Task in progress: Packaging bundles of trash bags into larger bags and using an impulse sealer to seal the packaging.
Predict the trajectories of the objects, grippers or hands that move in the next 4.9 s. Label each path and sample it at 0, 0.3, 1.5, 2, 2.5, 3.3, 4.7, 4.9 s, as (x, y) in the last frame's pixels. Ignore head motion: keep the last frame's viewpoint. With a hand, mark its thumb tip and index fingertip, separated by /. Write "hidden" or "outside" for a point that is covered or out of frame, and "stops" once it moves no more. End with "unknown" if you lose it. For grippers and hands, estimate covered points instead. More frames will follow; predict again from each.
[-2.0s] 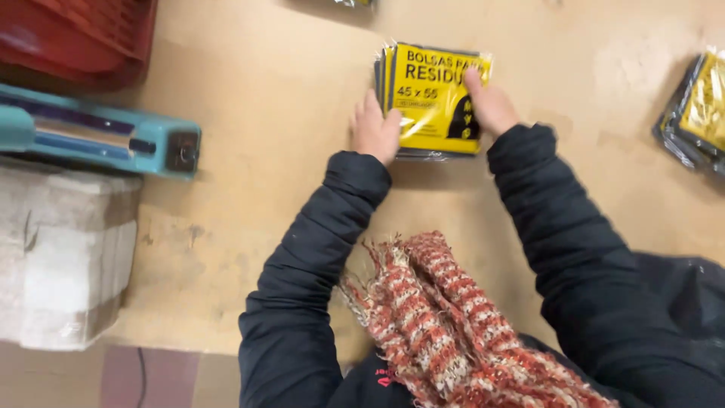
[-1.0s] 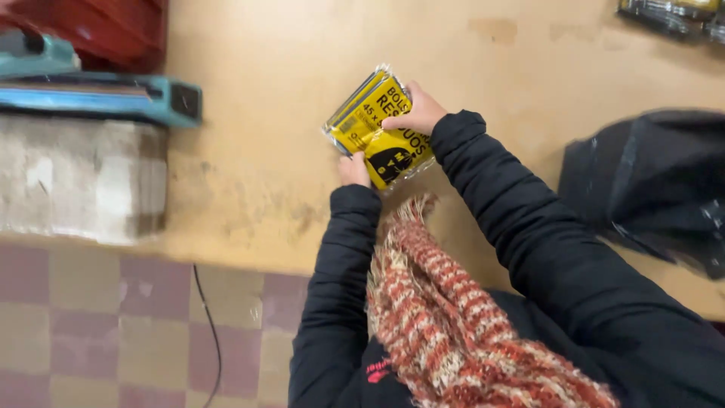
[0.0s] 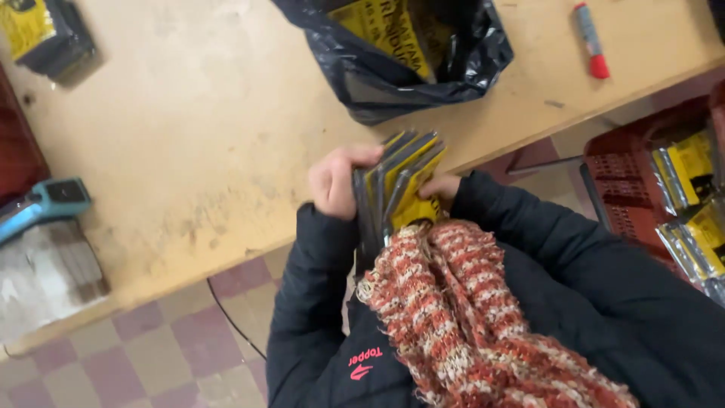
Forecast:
stack of yellow trash bag packs: (399, 187) (465, 108) (433, 14) (431, 15) (356, 26) (363, 3) hidden hidden
large black plastic bag: (402, 57) (362, 11) (359, 64) (369, 44) (344, 18) (340, 28) outside (398, 44)
left hand: (345, 153)/(372, 153) (420, 28)/(434, 15) (470, 102)/(454, 93) (502, 45)/(501, 32) outside (424, 5)/outside (237, 87)/(218, 70) (89, 72)/(88, 76)
right hand: (421, 195)/(396, 186) (484, 115)/(459, 93) (442, 6)/(433, 1) (453, 5)/outside outside unknown

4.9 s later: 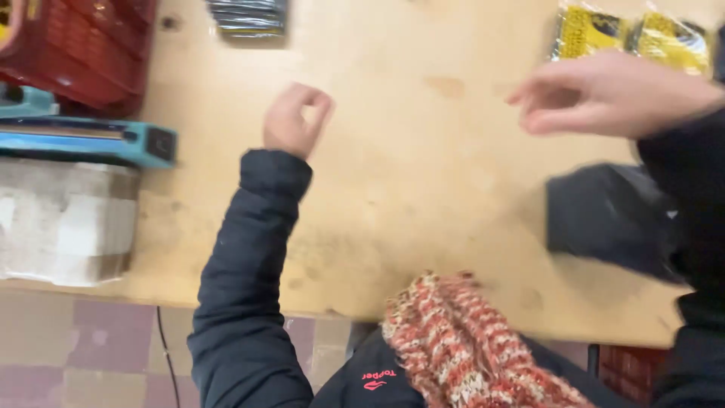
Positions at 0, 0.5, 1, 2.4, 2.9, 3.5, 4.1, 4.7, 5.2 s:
large black plastic bag: (612, 218) (612, 218) (612, 218) (654, 257) (709, 208) (609, 202) (612, 212) (620, 205) (587, 237)
stack of yellow trash bag packs: (247, 16) (247, 16) (272, 6) outside (653, 252) (636, 216) (586, 195) (620, 209) (659, 228)
left hand: (330, 99)/(320, 98) outside/(195, 5) (255, 12)/(269, 16) (707, 297)/(715, 272) outside (637, 195)/(635, 209) (682, 198)/(681, 210) (721, 228)/(679, 222) outside
right hand: (533, 122)/(520, 98) outside/(318, 7) (283, 8)/(287, 6) outside (673, 269)/(640, 250) (651, 227)/(636, 216) (579, 207)/(655, 171) (617, 237)/(673, 197) unknown

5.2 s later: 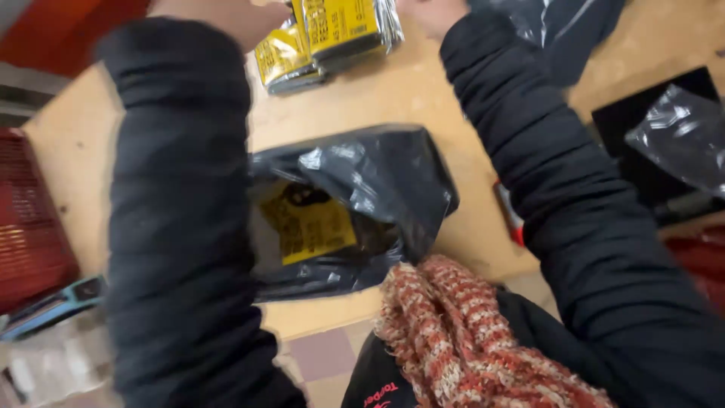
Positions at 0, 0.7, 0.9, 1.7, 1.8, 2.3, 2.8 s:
large black plastic bag: (346, 210) (346, 210) (346, 210) (346, 210) (346, 210) (346, 210) (343, 195)
stack of yellow trash bag packs: (346, 28) (349, 29) (352, 37) (391, 195) (349, 247) (397, 197) (412, 167)
left hand: (283, 13)/(249, 21) (337, 41)/(317, 51) (341, 53)/(330, 63) (321, 198)/(300, 155) (306, 307)/(291, 250) (365, 250)/(363, 223) (419, 249)/(400, 234)

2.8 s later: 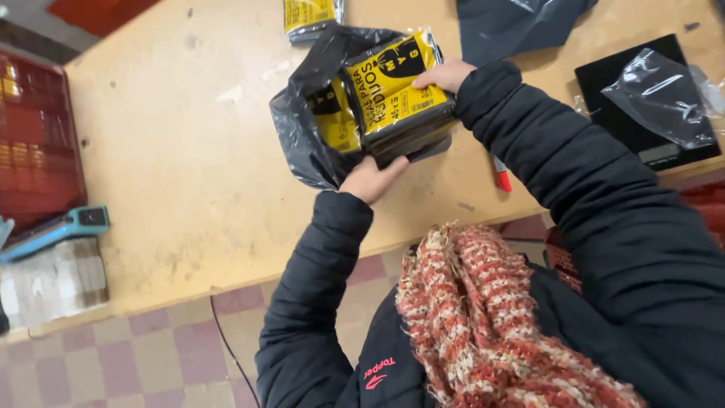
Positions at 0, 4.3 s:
left hand: (395, 153)/(381, 154) (341, 173)/(333, 149)

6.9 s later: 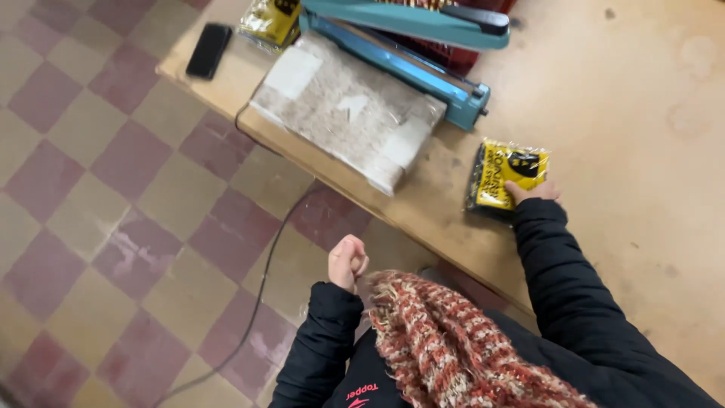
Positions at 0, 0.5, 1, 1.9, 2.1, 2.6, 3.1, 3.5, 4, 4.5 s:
stack of yellow trash bag packs: (509, 179) (471, 177) stops
left hand: (349, 238)/(359, 252) (300, 130)/(302, 134) outside outside outside outside outside outside outside outside
right hand: (506, 185)/(544, 184) (565, 85)/(578, 82) outside (418, 12)/(430, 28) (411, 9)/(425, 26) outside/(405, 1) outside/(404, 5) outside outside outside

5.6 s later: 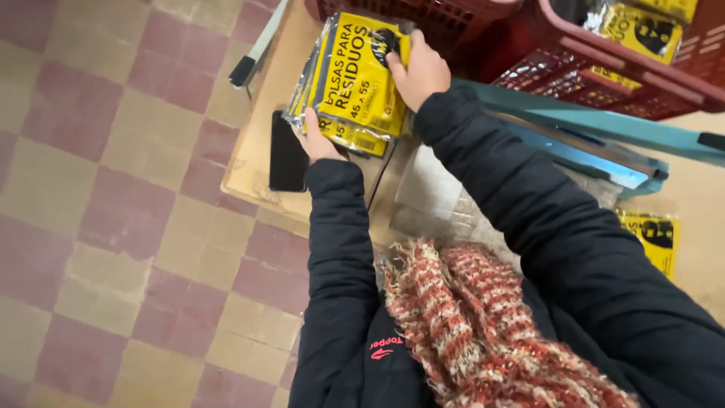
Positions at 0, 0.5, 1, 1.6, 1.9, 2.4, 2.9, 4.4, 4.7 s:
stack of yellow trash bag packs: (357, 74) (375, 74) (384, 79) (406, 91) stops
black-backed yellow trash bag packs: hidden hidden (529, 12) (529, 12) (529, 12) (520, 25) outside (359, 173) (438, 190)
left hand: (309, 111)/(298, 103) (328, 76)/(305, 76) (371, 87)/(352, 85) (505, 49)/(477, 38) (570, 1)/outside (525, 6)/outside outside (350, 223)/(340, 222) (488, 169)/(475, 158)
right hand: (397, 49)/(410, 39) (415, 116)/(419, 104) (425, 136)/(424, 109) (475, 171)/(482, 162) (497, 179)/(495, 176) (493, 171)/(491, 168) (492, 147)/(468, 163) (438, 198)/(439, 175) (483, 205)/(477, 197)

